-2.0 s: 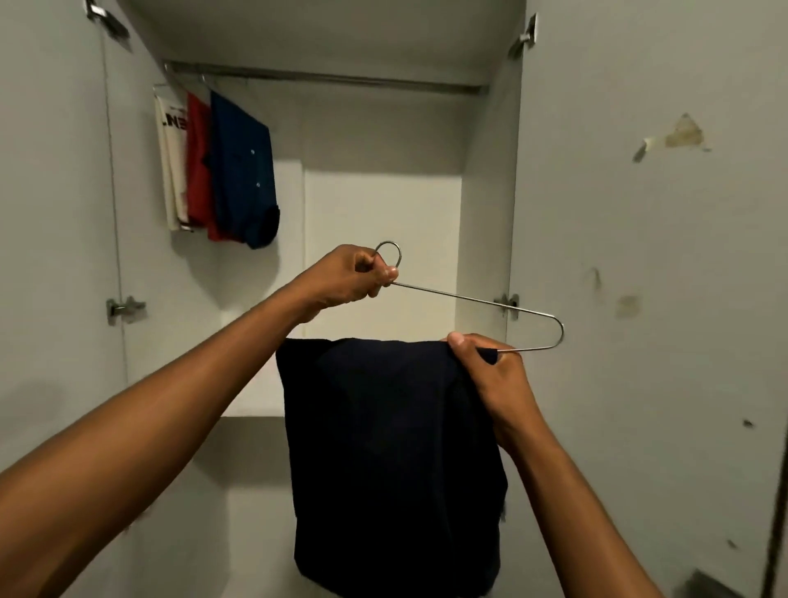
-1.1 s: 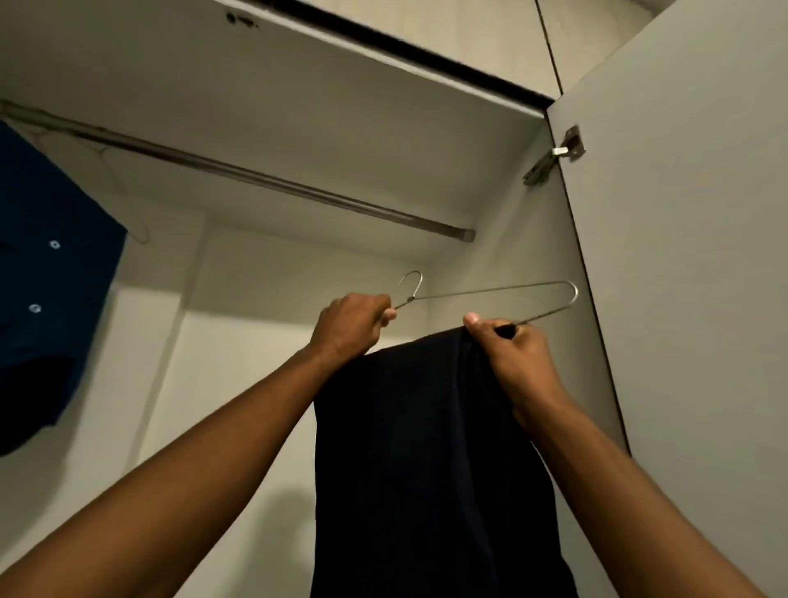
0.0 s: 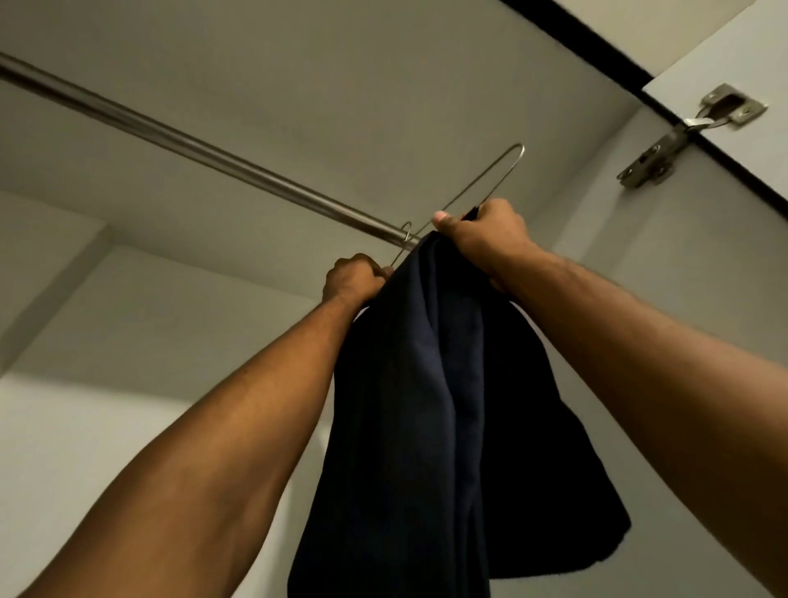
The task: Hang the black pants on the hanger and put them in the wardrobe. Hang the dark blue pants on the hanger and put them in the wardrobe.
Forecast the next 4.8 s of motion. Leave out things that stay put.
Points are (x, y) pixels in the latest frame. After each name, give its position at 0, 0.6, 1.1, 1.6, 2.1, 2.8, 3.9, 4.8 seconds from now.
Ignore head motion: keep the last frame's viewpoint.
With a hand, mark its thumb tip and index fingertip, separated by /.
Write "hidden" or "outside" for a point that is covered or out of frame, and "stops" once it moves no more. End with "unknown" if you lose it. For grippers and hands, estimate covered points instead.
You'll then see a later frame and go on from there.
metal wire hanger: (431, 224) (438, 236) (447, 216) (447, 216) hidden hidden hidden hidden
black pants: (449, 425) (431, 441) (444, 422) (643, 450) hidden hidden hidden hidden
left hand: (387, 271)/(375, 285) (375, 297)/(365, 306) (395, 396)/(371, 391) unknown
right hand: (432, 208)/(455, 230) (463, 262)/(474, 271) (590, 473)/(585, 463) unknown

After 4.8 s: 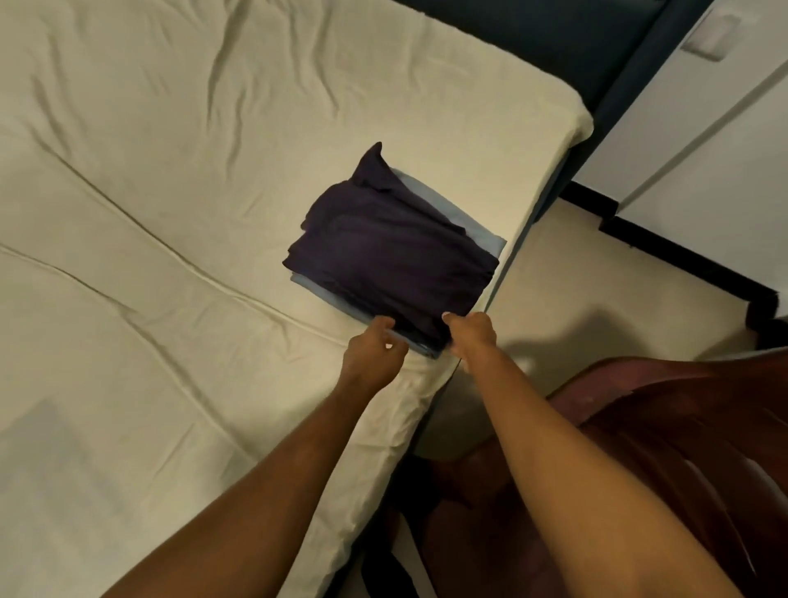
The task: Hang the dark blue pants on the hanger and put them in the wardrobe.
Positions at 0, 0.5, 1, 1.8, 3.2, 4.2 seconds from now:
dark blue pants: (388, 253) (390, 251) (388, 246) (120, 267) outside outside
left hand: (404, 338)/(392, 322) (413, 297)/(386, 316) (409, 280)/(390, 294) (13, 285)/(32, 274) outside outside
right hand: (440, 314)/(454, 323) (452, 299)/(456, 300) (457, 270)/(453, 273) (119, 234)/(149, 199) outside outside

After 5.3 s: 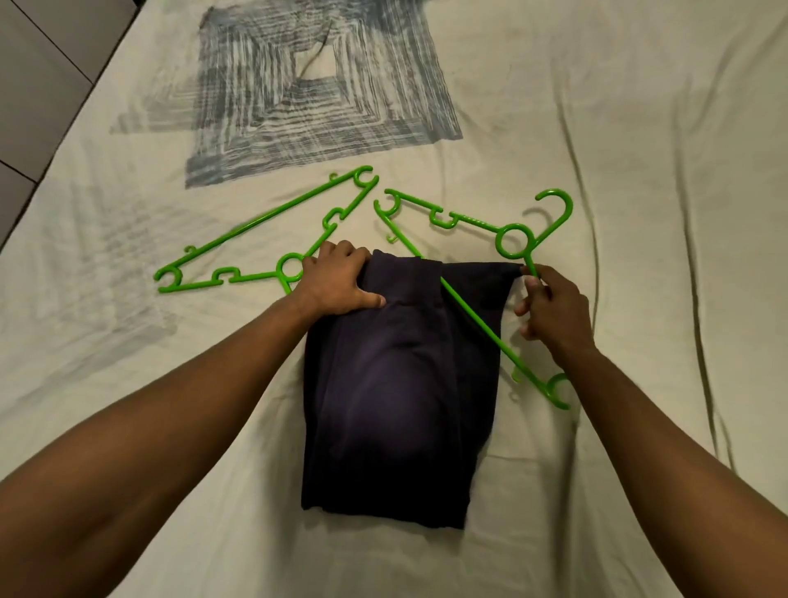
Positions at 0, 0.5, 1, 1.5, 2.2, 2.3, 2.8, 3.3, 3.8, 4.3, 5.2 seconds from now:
dark blue pants: (400, 385) (401, 388) (396, 390) (395, 390) (394, 395) (394, 395) (394, 395) (394, 395) (388, 372) (393, 350) (395, 378)
green plastic hanger: (486, 274) (486, 277) (483, 272) (450, 265) (383, 322) (381, 339) (389, 422) (394, 425) (397, 422) (400, 468) (401, 508)
left hand: (384, 301)/(366, 259) (370, 293)/(373, 280) (396, 302)/(383, 276) (400, 322)/(409, 313) (318, 332)/(328, 327) (285, 355)/(300, 354) (270, 423)/(289, 423) (348, 472)/(348, 476) (345, 461)/(348, 466) (338, 506)/(340, 514) (350, 563)/(352, 579)
right hand: (535, 275)/(521, 272) (533, 282)/(518, 277) (527, 277)/(511, 273) (495, 269)/(490, 284) (412, 330)/(428, 331) (406, 353)/(422, 353) (409, 488)/(418, 472) (425, 358)/(449, 338) (424, 270)/(416, 262) (430, 241)/(421, 230) outside

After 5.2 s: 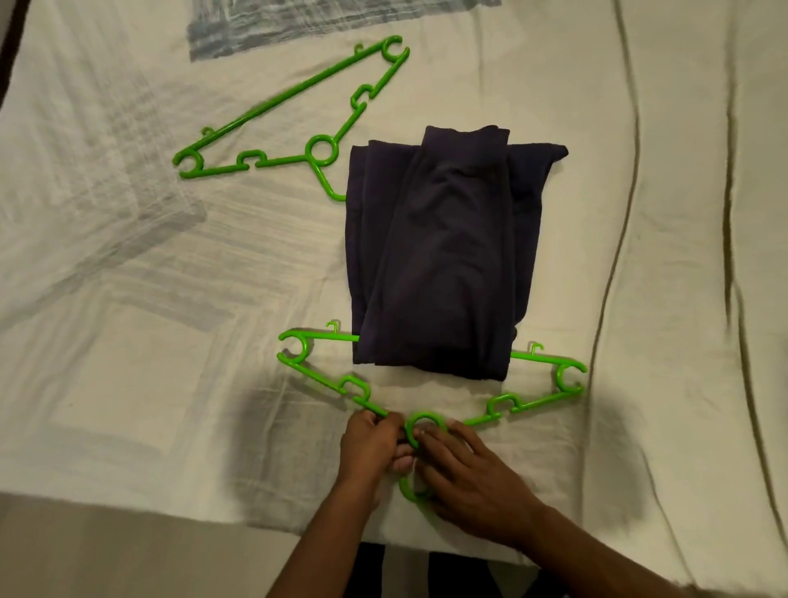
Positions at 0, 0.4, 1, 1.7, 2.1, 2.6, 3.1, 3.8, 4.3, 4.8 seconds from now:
dark blue pants: (441, 253) (441, 253) (443, 254) outside hidden hidden hidden hidden hidden hidden
green plastic hanger: (428, 387) (428, 390) (439, 420) outside hidden hidden hidden hidden hidden hidden
left hand: (400, 415)/(403, 426) (439, 396)/(438, 330) (424, 351)/(452, 319) outside unknown
right hand: (436, 497)/(428, 467) (428, 504)/(431, 468) (435, 484)/(435, 494) unknown

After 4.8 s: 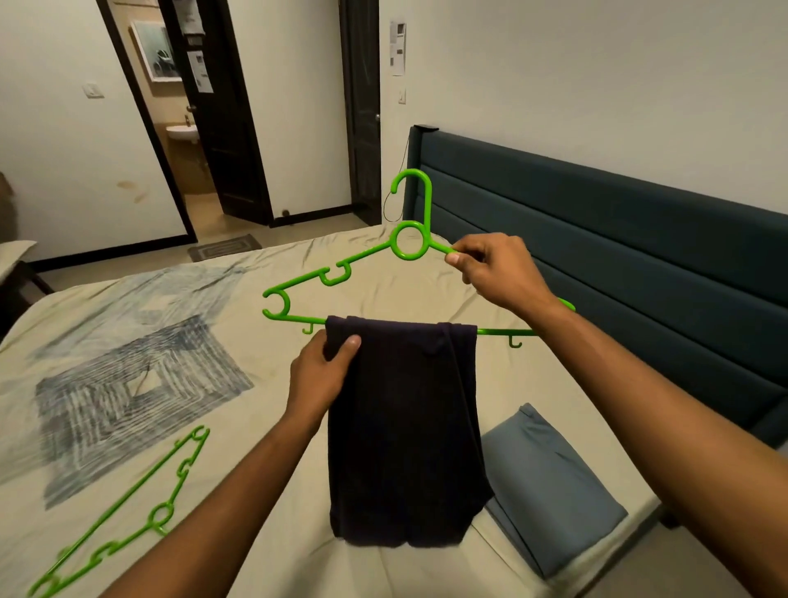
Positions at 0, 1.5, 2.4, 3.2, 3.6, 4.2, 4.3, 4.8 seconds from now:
dark blue pants: (404, 432) (328, 514) (336, 538) (344, 539) (344, 542) (346, 540) (342, 537) (344, 506)
green plastic hanger: (412, 281) (315, 537) (349, 569) (444, 476) (475, 477) (471, 484) stops
left hand: (354, 336)/(349, 336) (248, 584)/(261, 577) outside outside outside outside outside (274, 563)/(270, 582)
right hand: (446, 252)/(447, 255) (344, 533)/(346, 541) (375, 561)/(389, 561) (466, 486)/(475, 489) (488, 495)/(505, 495) (360, 512)/(374, 503) (363, 485)/(372, 479) (372, 400)/(392, 397)

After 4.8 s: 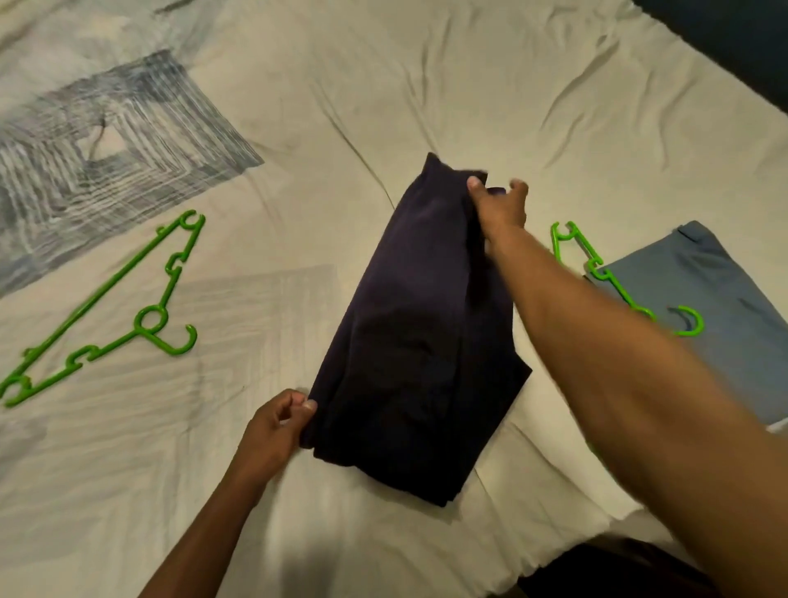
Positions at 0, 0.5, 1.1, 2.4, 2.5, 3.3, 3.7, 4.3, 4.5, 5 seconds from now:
dark blue pants: (416, 339) (427, 337) (422, 347) (436, 339) (430, 340) (408, 410) (431, 338) (440, 326) stops
left hand: (313, 401)/(310, 424) (338, 421)/(338, 413) (311, 434)/(306, 449) (388, 438)/(385, 378) (354, 493)/(370, 434) (271, 489)/(294, 515) (383, 260)/(390, 272) (392, 235)/(379, 236) (438, 309)/(432, 273) (421, 322)/(403, 289)
right hand: (468, 181)/(497, 184) (450, 368)/(456, 377) (449, 437)/(459, 456) (423, 417)/(419, 371) (416, 512)/(406, 455) (394, 532)/(391, 540) (475, 279)/(469, 278) (489, 263)/(499, 261) (448, 300)/(447, 265) (574, 335)/(601, 327)

